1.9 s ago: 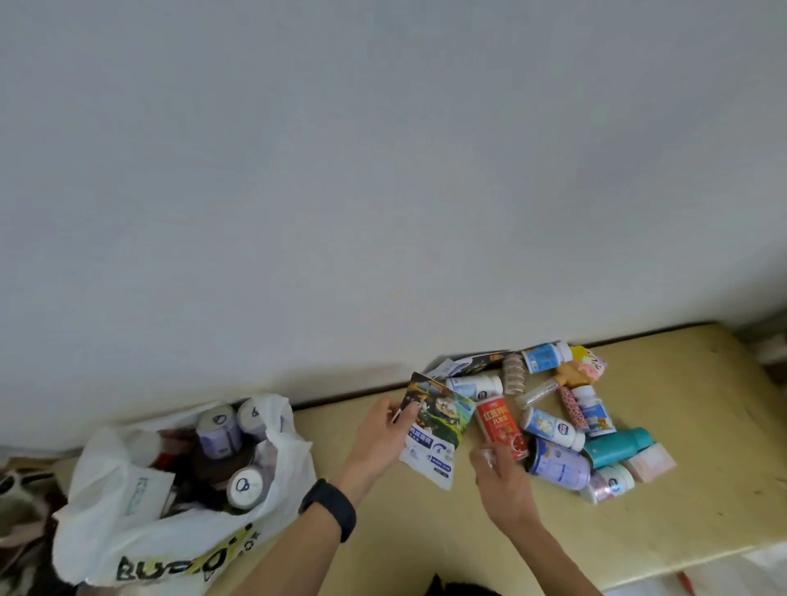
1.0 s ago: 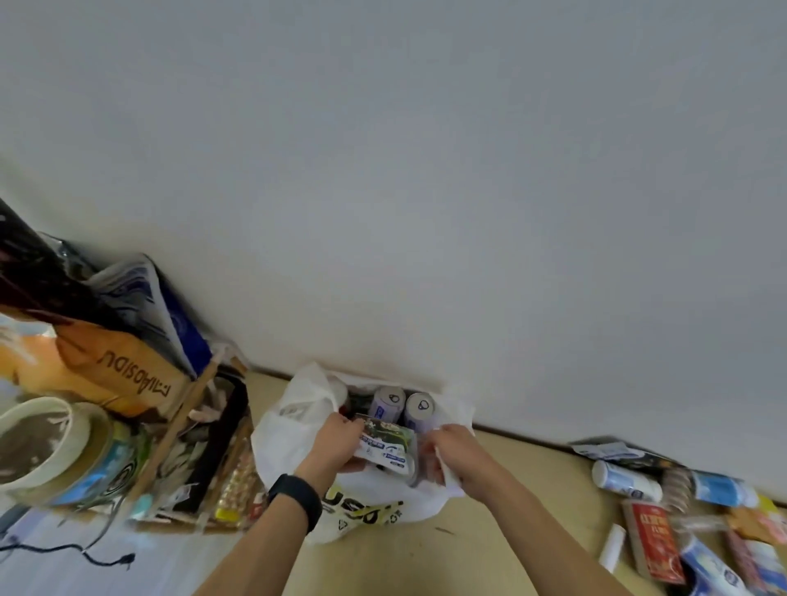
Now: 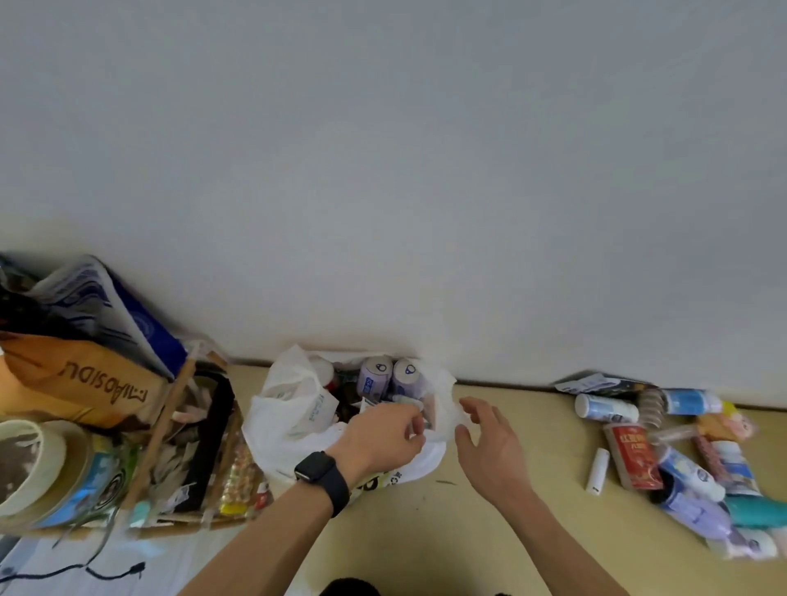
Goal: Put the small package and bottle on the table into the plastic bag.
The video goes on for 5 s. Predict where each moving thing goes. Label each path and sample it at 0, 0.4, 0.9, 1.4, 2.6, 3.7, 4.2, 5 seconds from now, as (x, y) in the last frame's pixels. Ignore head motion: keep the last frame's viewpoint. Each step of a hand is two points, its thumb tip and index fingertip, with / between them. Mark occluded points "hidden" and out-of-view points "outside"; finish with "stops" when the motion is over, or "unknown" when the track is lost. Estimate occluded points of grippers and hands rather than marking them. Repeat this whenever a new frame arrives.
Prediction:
slim white tube: (598, 471) (598, 471) (601, 476) (605, 481) (364, 360) hidden hidden hidden
white bottle with pink label: (745, 543) (745, 543) (745, 543) (726, 581) (448, 387) (370, 446) (371, 460) hidden
left hand: (423, 430)/(421, 427) (585, 453)/(580, 431) (630, 488)/(617, 453) (614, 500)/(606, 468) (368, 365)/(359, 347) (341, 445)/(347, 440) (325, 493)/(332, 488) (501, 414)/(508, 413)
right hand: (461, 428)/(459, 399) (653, 521)/(662, 495) (727, 553)/(768, 538) (726, 595)/(740, 577) (449, 395)/(453, 381) (370, 445)/(374, 420) (383, 463)/(368, 437) (577, 471)/(578, 445)

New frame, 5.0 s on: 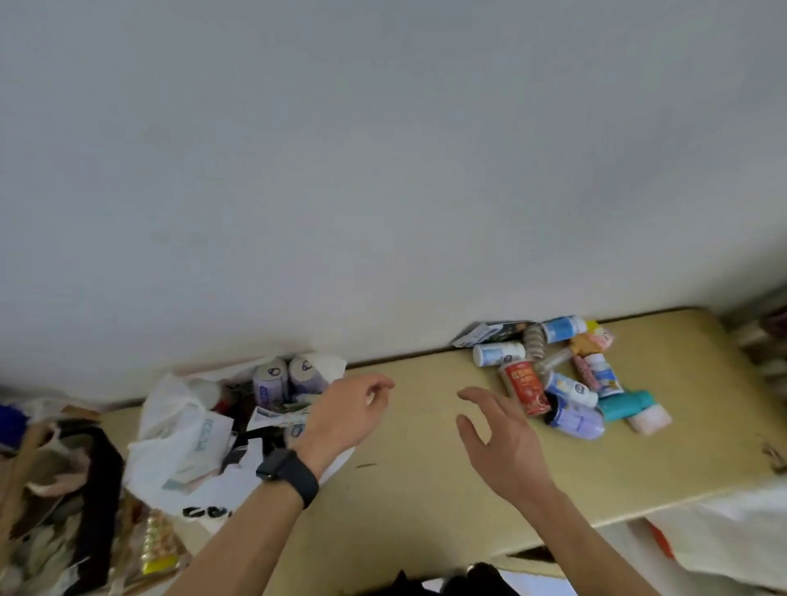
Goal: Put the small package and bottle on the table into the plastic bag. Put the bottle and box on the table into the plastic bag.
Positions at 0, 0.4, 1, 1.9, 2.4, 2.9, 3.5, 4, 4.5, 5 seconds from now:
red can: (525, 387) (525, 387) (540, 392) (344, 405) (169, 411) (207, 387) (227, 388) (175, 431) stops
purple can: (575, 418) (575, 418) (573, 433) (455, 418) (272, 450) (284, 469) (308, 453) (313, 452) (313, 452) hidden
white printed plastic bag: (231, 440) (231, 440) (231, 440) (231, 440) (231, 440) (231, 440) (231, 440) (231, 440) (263, 439) (267, 447)
left hand: (386, 388)/(396, 384) (530, 386)/(516, 372) (551, 397)/(517, 386) (351, 405)/(348, 387) (238, 404)/(191, 371) (259, 394)/(234, 361) (286, 408)/(284, 354) (308, 462)/(305, 458) (285, 477)/(280, 472) (202, 433)/(168, 406)
right hand: (461, 421)/(458, 396) (588, 434)/(600, 411) (573, 452)/(584, 424) (461, 424)/(448, 416) (284, 458)/(303, 416) (313, 475)/(310, 431) (335, 471)/(337, 430) (357, 432)/(379, 412) (364, 387)/(366, 410) (348, 376)/(346, 400)

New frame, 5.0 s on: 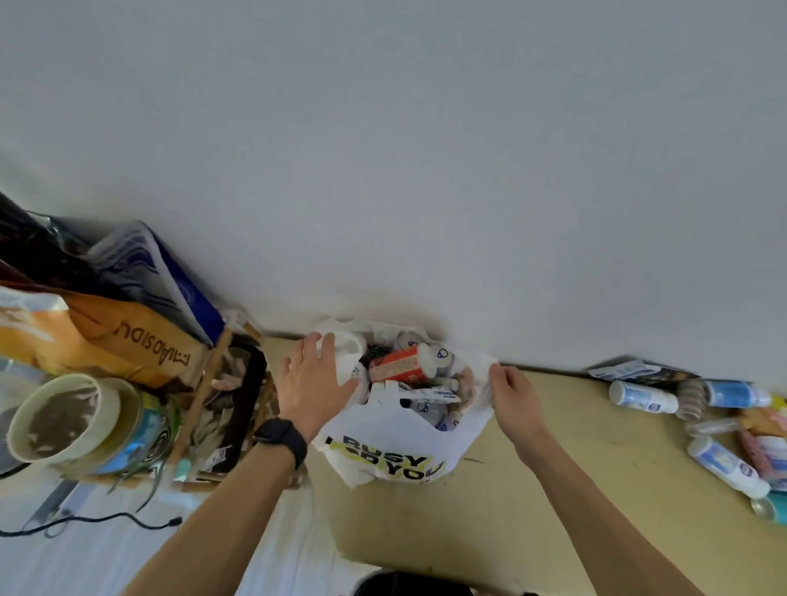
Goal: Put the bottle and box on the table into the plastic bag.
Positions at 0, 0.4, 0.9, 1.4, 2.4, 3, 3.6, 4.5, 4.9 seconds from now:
white printed plastic bag: (396, 408) (394, 402) (414, 391) (393, 402) (400, 413) (413, 392) (402, 388) stops
white bottle with light blue label: (728, 467) (728, 467) (728, 467) (728, 467) (728, 467) (728, 467) (728, 467) (744, 473) (694, 496)
left hand: (355, 377)/(332, 345) (306, 293)/(318, 333) (349, 271)/(332, 295) (336, 423)/(331, 359) (433, 479)/(429, 454) (371, 362)/(381, 310) (543, 370)/(554, 329) (748, 481)/(756, 448) (701, 510)/(688, 477)
right hand: (497, 366)/(490, 389) (499, 341)/(495, 355) (528, 314)/(528, 330) (468, 405)/(480, 361) (484, 401)/(486, 357) (455, 378)/(469, 334) (614, 416)/(611, 396) outside outside

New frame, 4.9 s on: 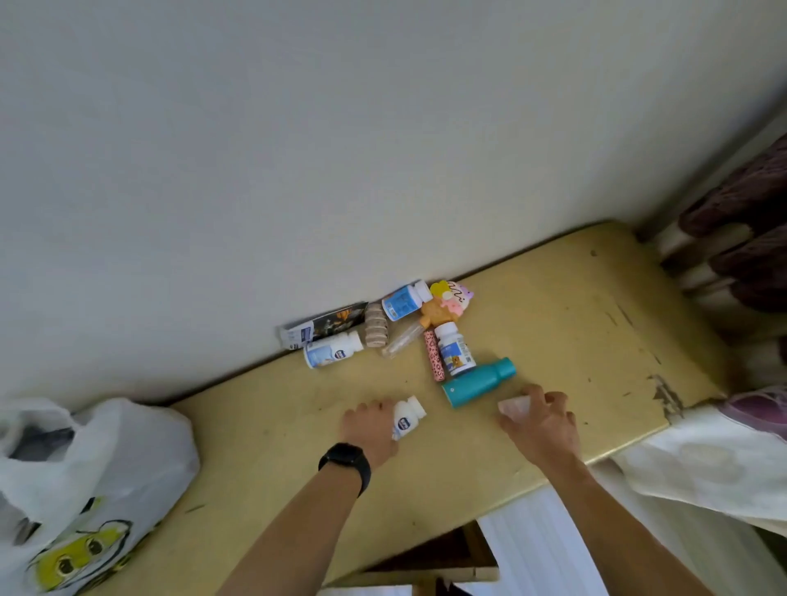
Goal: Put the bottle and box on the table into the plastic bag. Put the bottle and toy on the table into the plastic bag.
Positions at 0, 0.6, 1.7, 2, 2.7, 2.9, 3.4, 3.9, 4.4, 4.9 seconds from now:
white bottle with light blue label: (403, 419) (338, 453) (9, 553) outside hidden hidden hidden hidden hidden hidden
small pale pink box: (515, 408) (412, 490) outside hidden hidden hidden hidden hidden hidden hidden
white bottle with light blue label: (333, 349) (333, 349) (333, 349) (333, 349) (333, 349) (333, 349) (340, 354) (335, 425) outside outside
teal bottle: (478, 382) (478, 382) (478, 382) (478, 382) (478, 382) (478, 382) (486, 393) (468, 416) (89, 454) outside
left hand: (393, 438)/(387, 408) (347, 479)/(344, 456) outside outside (265, 449)/(274, 398) (326, 416)/(333, 374) (336, 376)/(340, 341) (344, 435)/(329, 427) outside outside
right hand: (497, 416)/(525, 394) (446, 447)/(417, 448) outside outside (354, 475)/(362, 434) (441, 442)/(455, 405) (462, 394)/(471, 381) (444, 437)/(446, 419) (58, 508)/(45, 431) outside/(1, 482)

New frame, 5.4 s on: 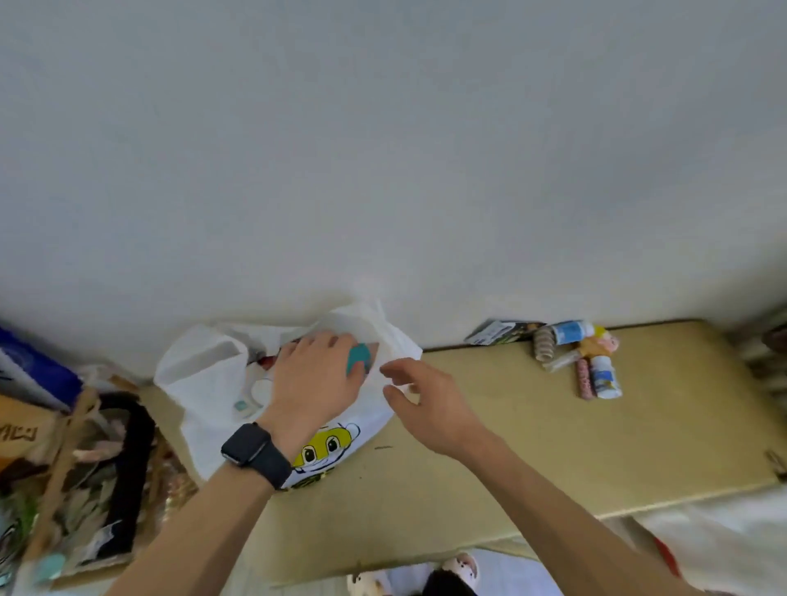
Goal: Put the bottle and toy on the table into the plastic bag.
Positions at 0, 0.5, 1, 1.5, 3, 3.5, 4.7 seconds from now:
white bottle with light blue label: (306, 368) (328, 350) stops
slim pink leopard-print box: (584, 379) (584, 379) (584, 379) (584, 374) (352, 325) (297, 367) (316, 400)
white bottle with blue and orange label: (605, 377) (605, 377) (605, 377) (613, 383) (444, 352) (323, 343) hidden
left hand: (360, 357)/(354, 342) (578, 415)/(572, 403) (611, 397)/(593, 382) (599, 396)/(585, 382) (334, 344)/(333, 348) (278, 364)/(267, 350) (528, 345)/(526, 321)
right hand: (387, 387)/(380, 368) (675, 458)/(671, 449) (640, 393)/(645, 390) (618, 394)/(630, 393) (440, 382)/(429, 358) (319, 359)/(339, 361) (578, 380)/(581, 367)

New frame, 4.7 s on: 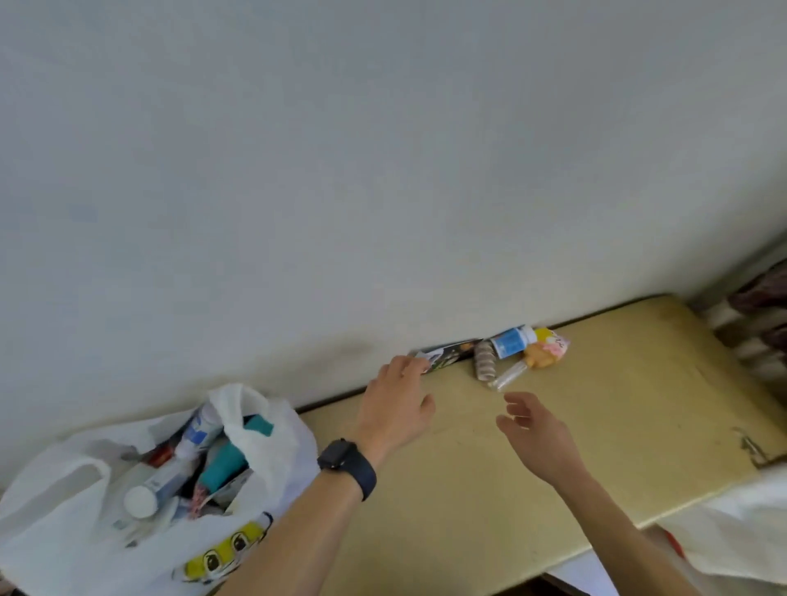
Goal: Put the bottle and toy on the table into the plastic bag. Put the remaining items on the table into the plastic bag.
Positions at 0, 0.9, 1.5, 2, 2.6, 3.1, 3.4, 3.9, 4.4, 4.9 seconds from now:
dark illustrated packet with white end: (443, 355) (440, 364) (279, 376) (164, 446) (185, 467) (185, 467) (185, 467) (185, 467) hidden hidden
beige striped roll: (484, 360) (485, 370) (431, 430) (214, 432) (246, 447) (252, 429) stops
white bottle with bright blue label: (513, 340) (513, 340) (513, 340) (513, 340) (513, 340) (513, 340) (513, 340) (513, 340) (493, 354) (490, 383)
orange, yellow and pink toy with clear stick: (545, 349) (545, 349) (545, 349) (545, 349) (545, 349) (545, 349) (545, 349) (545, 349) (544, 348) (550, 386)
left hand: (430, 394)/(429, 362) (422, 371)/(422, 363) (233, 424)/(238, 431) (98, 512)/(99, 489) outside/(96, 526) (39, 537)/(43, 487) (235, 444)/(240, 398) (491, 400)/(489, 376) (511, 383)/(513, 357) (493, 393)/(483, 370)
right hand: (497, 420)/(502, 402) (483, 373)/(495, 373) (415, 410)/(403, 411) (140, 463)/(163, 439) (188, 511)/(207, 430) (229, 465)/(216, 436) (354, 454)/(346, 421) (585, 427)/(582, 399) (555, 371)/(550, 327) (556, 405)/(557, 377)

